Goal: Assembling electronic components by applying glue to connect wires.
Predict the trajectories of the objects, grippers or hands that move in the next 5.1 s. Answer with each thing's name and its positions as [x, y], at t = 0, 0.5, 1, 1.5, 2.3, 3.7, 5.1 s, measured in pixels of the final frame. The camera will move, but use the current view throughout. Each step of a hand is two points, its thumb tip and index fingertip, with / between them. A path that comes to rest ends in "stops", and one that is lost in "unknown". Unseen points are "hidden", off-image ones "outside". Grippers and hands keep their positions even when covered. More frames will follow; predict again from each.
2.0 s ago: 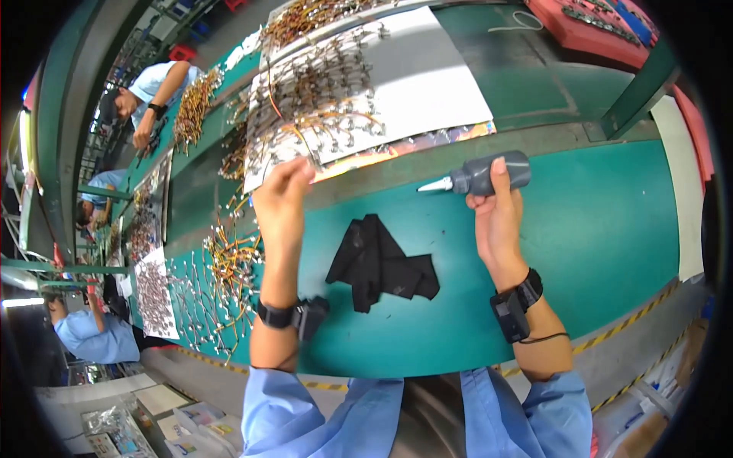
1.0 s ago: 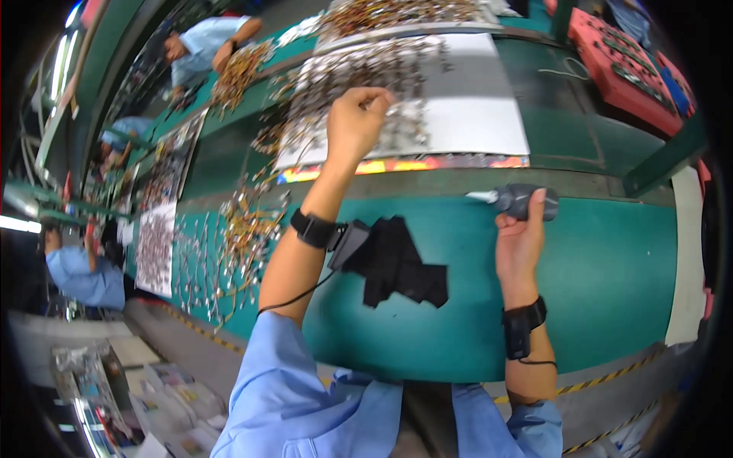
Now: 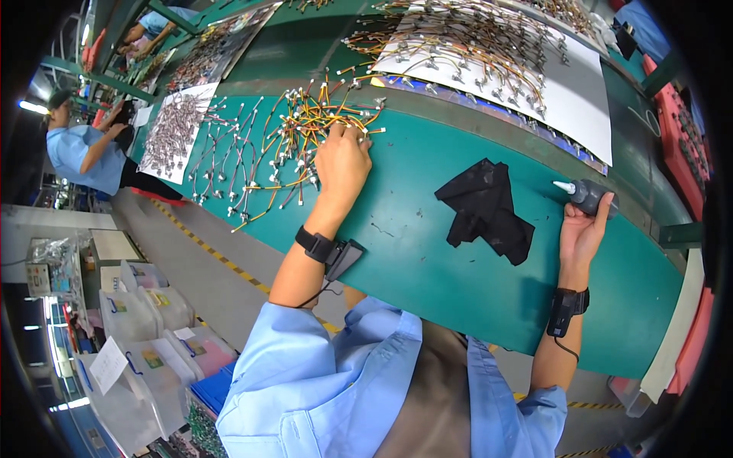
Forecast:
dark gray glue bottle: [589, 197] [588, 205] [580, 209] [572, 208] hidden [573, 207] [602, 185]
potentiometer with yellow-red wires: hidden [441, 133] [484, 152] [482, 152] [484, 152] [489, 155] [554, 48]
left hand: [369, 143]/[359, 135] [449, 157]/[448, 143] [494, 191]/[495, 180] [492, 193]/[492, 182] [495, 198]/[495, 186] [493, 195]/[493, 185] [566, 61]/[553, 57]
right hand: [612, 196]/[597, 190] [610, 206]/[594, 194] [597, 218]/[590, 191] [579, 219]/[582, 190] unknown

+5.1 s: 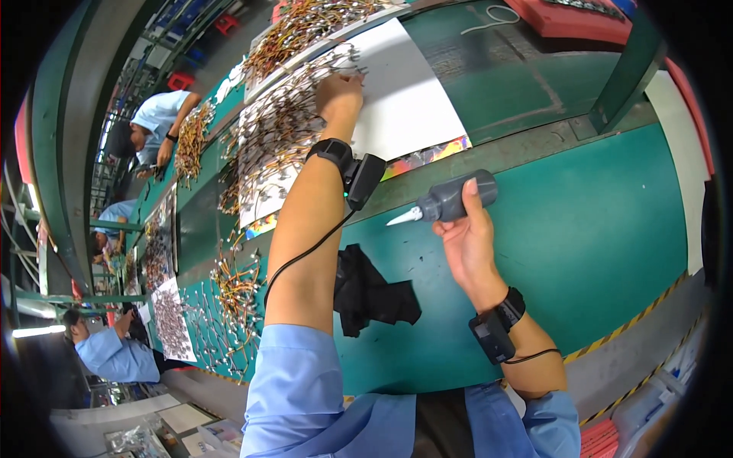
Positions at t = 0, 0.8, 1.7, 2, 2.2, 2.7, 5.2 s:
dark gray glue bottle: [456, 197] [442, 214] [446, 221] [447, 225] [448, 222] [448, 229] [416, 266]
potentiometer with yellow-red wires: hidden hidden [240, 318] [237, 319] [207, 336] [215, 308] hidden
left hand: [362, 75]/[352, 83] [250, 287]/[255, 283] [258, 323]/[251, 322] [245, 329]/[244, 323] [209, 345]/[214, 332] [237, 330]/[240, 311] unknown
right hand: [477, 181]/[454, 192] [467, 195]/[446, 200] [469, 204]/[444, 209] [471, 206]/[448, 210] [472, 204]/[451, 211] [474, 209]/[453, 219] [401, 285]/[422, 234]

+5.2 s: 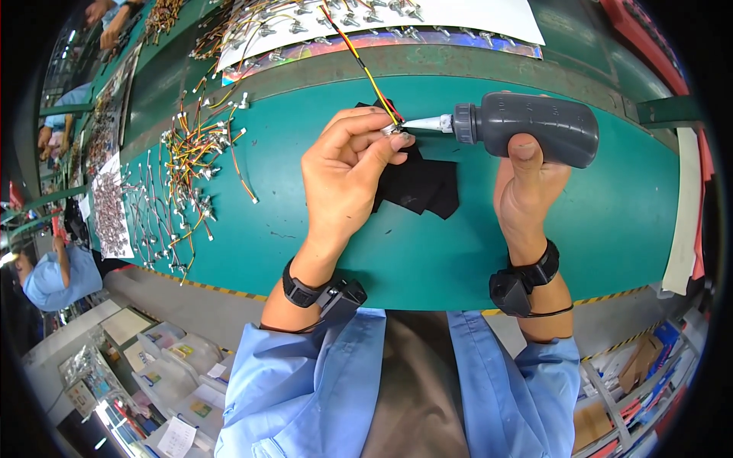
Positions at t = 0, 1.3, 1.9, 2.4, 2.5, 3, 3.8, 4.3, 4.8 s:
dark gray glue bottle: [527, 127] [525, 92] [535, 83] [532, 79] [528, 81] [521, 93] [534, 88] [543, 103] [545, 103]
potentiometer with yellow-red wires: hidden [369, 53] outside outside hidden hidden hidden hidden hidden
potentiometer with yellow-red wires: [237, 167] [237, 167] hidden hidden hidden hidden [231, 186] [224, 168] [347, 133]
right hand: [517, 142]/[529, 97] [534, 91]/[519, 78] [561, 78]/[532, 75] [555, 77]/[525, 76] [552, 80]/[521, 79] [553, 87]/[525, 84] [571, 87]/[540, 80] [579, 98]/[550, 92] [579, 97]/[550, 93]

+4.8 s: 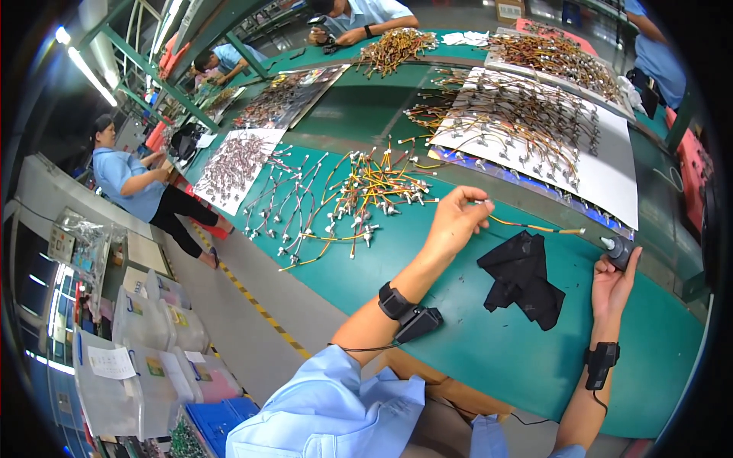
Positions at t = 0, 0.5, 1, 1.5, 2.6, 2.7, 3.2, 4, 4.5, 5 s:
dark gray glue bottle: [620, 252] [617, 259] [594, 255] [585, 269] [583, 267] [584, 268] [585, 268] [586, 267] [589, 260] [617, 239]
potentiometer with yellow-red wires: [529, 227] [522, 209] [501, 209] [500, 205] [500, 205] [501, 205] [502, 205] [506, 205] [508, 200] [526, 183]
left hand: [487, 204]/[483, 197] [498, 229]/[502, 224] [511, 250]/[514, 240] [512, 259]/[514, 246] [511, 259]/[514, 248] [511, 259]/[514, 248] [512, 259]/[514, 247] [512, 258]/[515, 245] [513, 257]/[516, 244] [516, 230]/[519, 218]
right hand: [639, 248]/[624, 246] [636, 255]/[622, 249] [608, 261]/[603, 238] [582, 284]/[600, 247] [579, 282]/[596, 248] [580, 283]/[597, 249] [577, 282]/[601, 249] [578, 278]/[602, 248] [585, 269]/[595, 247] [632, 237]/[620, 234]

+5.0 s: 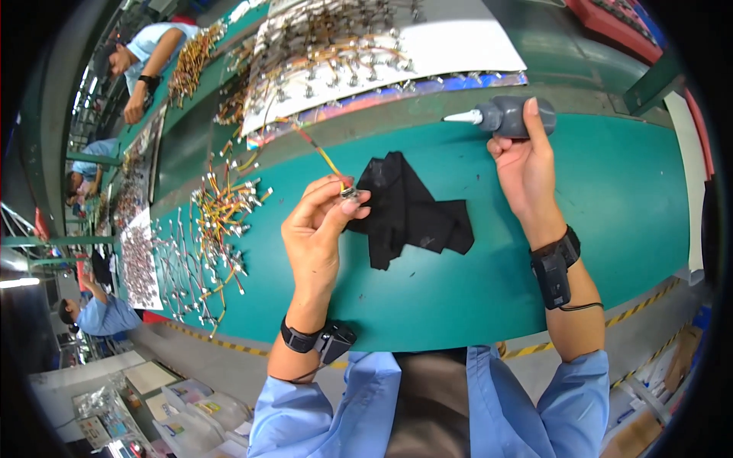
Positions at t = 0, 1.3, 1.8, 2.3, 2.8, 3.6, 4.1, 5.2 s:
dark gray glue bottle: [512, 118] [510, 120] [498, 127] [460, 166] [446, 167] [455, 159] [486, 135] [505, 142]
black cloth: [404, 213] [404, 213] [400, 220] [396, 224] [396, 228] [419, 217] [399, 223] [405, 226]
left hand: [352, 201]/[348, 184] [373, 38]/[362, 46] [359, 205]/[346, 192] [370, 213]/[369, 206] [360, 216]/[376, 206] [381, 217]/[375, 198] [355, 213]/[350, 200] [243, 275]/[232, 270]
right hand: [535, 105]/[513, 109] [531, 111]/[510, 117] [525, 110]/[501, 117] [488, 146]/[457, 155] [460, 153]/[440, 166] [453, 158]/[443, 157] [509, 120]/[488, 127] [529, 128]/[501, 128]

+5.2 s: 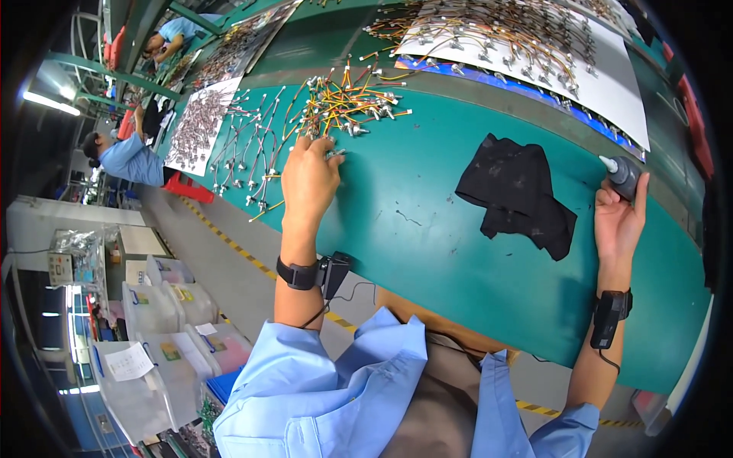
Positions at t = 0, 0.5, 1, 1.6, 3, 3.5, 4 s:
dark gray glue bottle: [624, 177] [627, 184] [629, 185] [621, 183] [608, 189] stops
potentiometer with yellow-red wires: hidden [309, 130] [438, 85] [528, 123] [512, 113] stops
left hand: [339, 159]/[330, 149] [320, 147]/[312, 137] [415, 68]/[416, 54] [499, 143]/[507, 136] [515, 174]/[518, 161] stops
right hand: [644, 178]/[626, 166] [648, 183]/[632, 173] [651, 184]/[636, 178] [644, 189]/[629, 172] [605, 203]/[622, 168] [608, 203]/[621, 169] [610, 198]/[617, 167]

